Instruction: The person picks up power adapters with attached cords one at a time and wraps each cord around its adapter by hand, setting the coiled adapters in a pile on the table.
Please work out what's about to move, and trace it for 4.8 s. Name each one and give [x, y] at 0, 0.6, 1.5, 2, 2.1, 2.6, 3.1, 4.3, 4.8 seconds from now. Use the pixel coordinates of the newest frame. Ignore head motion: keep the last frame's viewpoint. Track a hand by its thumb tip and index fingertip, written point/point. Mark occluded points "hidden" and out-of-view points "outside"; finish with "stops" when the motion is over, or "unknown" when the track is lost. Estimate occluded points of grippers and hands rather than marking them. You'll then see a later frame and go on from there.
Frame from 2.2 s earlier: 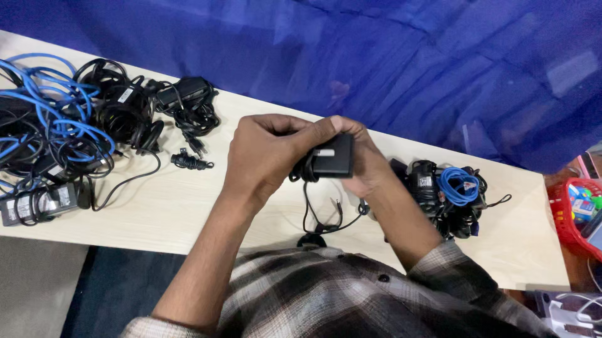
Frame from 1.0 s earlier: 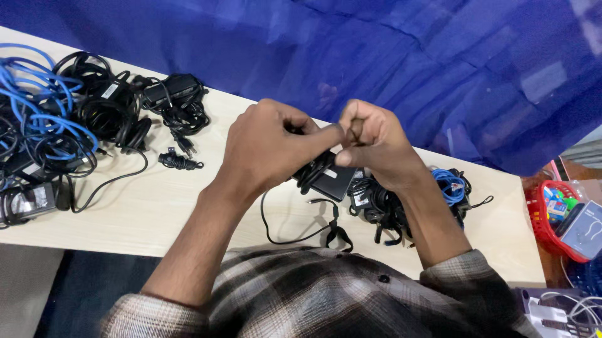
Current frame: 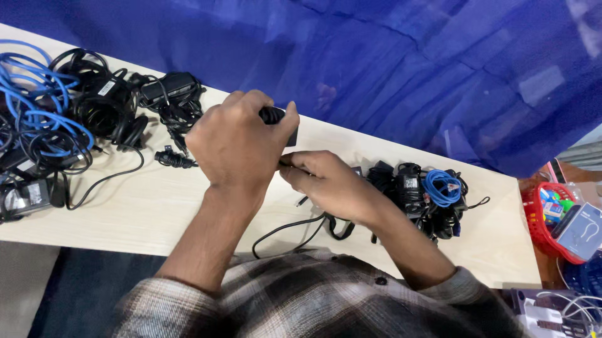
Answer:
black power adapter with cord and strap: [277, 127] [317, 193] [310, 137] [305, 160] [306, 161] [350, 176] [336, 163] [352, 186] [337, 136]
left hand: [291, 101]/[267, 102] [330, 166]/[305, 168] [302, 120]/[286, 136] [315, 151]/[289, 146] [319, 147]/[289, 144] [360, 146]/[348, 167] [343, 137]/[326, 159] [372, 166]/[351, 176] [350, 117]/[321, 129]
right hand: [285, 176]/[272, 170] [343, 186]/[341, 175] [313, 161]/[312, 172] [319, 158]/[318, 155] [323, 156]/[324, 153] [367, 139]/[361, 142] [333, 156]/[326, 152] [365, 156]/[362, 154] [331, 161]/[324, 168]

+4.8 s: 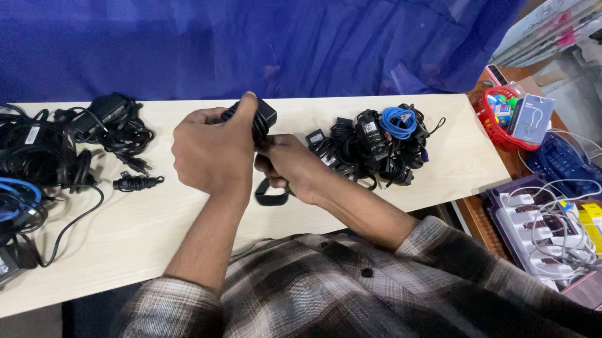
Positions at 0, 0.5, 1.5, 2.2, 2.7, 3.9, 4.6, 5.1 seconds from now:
black power adapter with cord and strap: [252, 120] [241, 142] [259, 151] [233, 180] [231, 188] [219, 119] [162, 152] [195, 169]
left hand: [250, 98]/[228, 119] [256, 141]/[229, 135] [247, 130]/[244, 149] [228, 158]/[230, 166] [224, 173]/[213, 180] [180, 88]/[193, 113] [128, 134]/[139, 156] [169, 150]/[175, 170]
right hand: [260, 146]/[255, 156] [261, 181]/[260, 171] [275, 126]/[258, 124] [253, 150]/[240, 149] [245, 157]/[238, 153] [263, 101]/[251, 114] [187, 199]/[175, 194] [196, 216]/[196, 212]

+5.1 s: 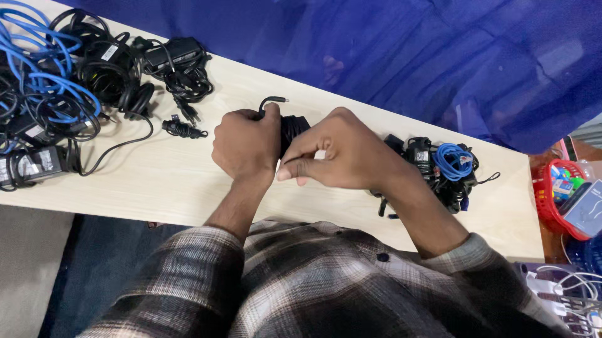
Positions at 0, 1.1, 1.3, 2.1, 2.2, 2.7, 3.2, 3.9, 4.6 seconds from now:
black power adapter with cord and strap: [292, 132] [315, 150] [314, 157] [294, 151] [294, 151] [289, 143] [290, 151] [371, 139] [359, 124]
left hand: [270, 109]/[264, 129] [318, 121]/[287, 107] [315, 127]/[295, 108] [272, 126]/[262, 144] [278, 130]/[272, 147] [276, 124]/[275, 133] [287, 136]/[284, 145] [344, 169]/[338, 173] [260, 165]/[269, 164]
right hand: [288, 174]/[287, 170] [314, 114]/[306, 122] [311, 125]/[306, 132] [288, 172]/[285, 145] [292, 169]/[291, 142] [291, 158]/[296, 130] [290, 179]/[292, 132] [354, 148]/[381, 137] [351, 138]/[368, 117]

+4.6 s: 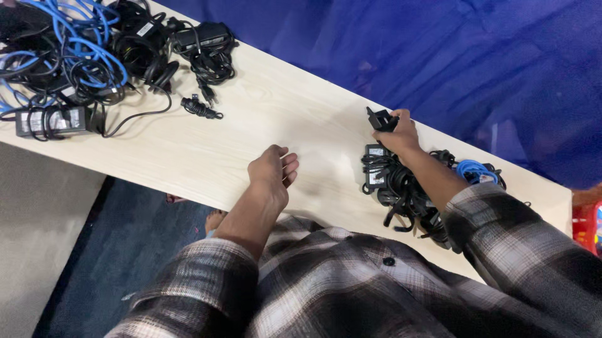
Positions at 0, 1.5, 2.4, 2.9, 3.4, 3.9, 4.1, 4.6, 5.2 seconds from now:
black power adapter with cord and strap: [383, 120] [400, 133] stops
black power cord with three-pin plug: [160, 73] [160, 73] [191, 88] [240, 122] [260, 135] [325, 141] [351, 136] [354, 110] [340, 114]
loose tangled blue ethernet cable: [75, 45] [75, 45] [75, 45] [118, 49] [131, 44] [108, 63] [157, 53] stops
left hand: [278, 150]/[287, 150] [234, 159]/[240, 160] [192, 106]/[182, 94] [256, 140]/[253, 128] [210, 73]/[194, 58] outside [234, 24]/[238, 32] [339, 93]/[323, 81] [266, 71]/[244, 92]
right hand: [372, 135]/[392, 115] [331, 137]/[330, 131] [297, 166]/[298, 160] [262, 103]/[250, 116] [273, 135]/[272, 134] [341, 146]/[340, 140] [362, 146]/[356, 137] [379, 120]/[374, 102] [431, 133]/[434, 134]

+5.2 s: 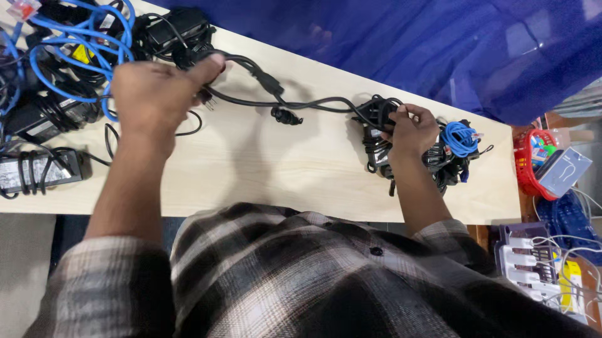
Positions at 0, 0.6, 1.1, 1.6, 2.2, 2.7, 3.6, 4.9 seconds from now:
black power cord with three-pin plug: [306, 103] [341, 164] [334, 168] [317, 167] [300, 154] [268, 128] [349, 100] [275, 119]
small bundled black USB cable: [285, 115] [285, 115] hidden hidden hidden [86, 47] [128, 97] [128, 97]
left hand: [214, 63]/[192, 90] [322, 127]/[305, 141] [303, 123]/[300, 100] [303, 144]/[310, 127] [286, 112]/[278, 114] [47, 26]/[72, 31] [247, 45]/[257, 66] [227, 80]/[228, 73]
right hand: [399, 107]/[401, 108] [378, 115]/[361, 117] [347, 136]/[348, 148] [311, 124]/[309, 140] [297, 109]/[293, 117] [274, 76]/[283, 50] [430, 29]/[439, 51] [339, 95]/[326, 89]

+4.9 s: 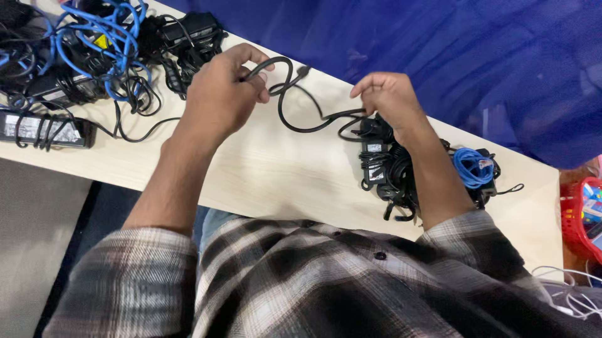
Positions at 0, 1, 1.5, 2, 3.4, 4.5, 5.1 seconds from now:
black power cord with three-pin plug: [301, 117] [303, 53] [291, 111] [260, 84] [294, 139] [293, 47] [333, 125]
left hand: [261, 76]/[262, 71] [285, 23]/[283, 54] [159, 36]/[164, 30] outside/[105, 5] [294, 127]/[274, 153] outside/[292, 12] [301, 40]/[307, 80]
right hand: [363, 99]/[352, 94] [317, 76]/[329, 89] [374, 76]/[381, 113] [388, 91]/[381, 113] [286, 140]/[308, 137] [315, 85]/[297, 57] [306, 72]/[308, 68]

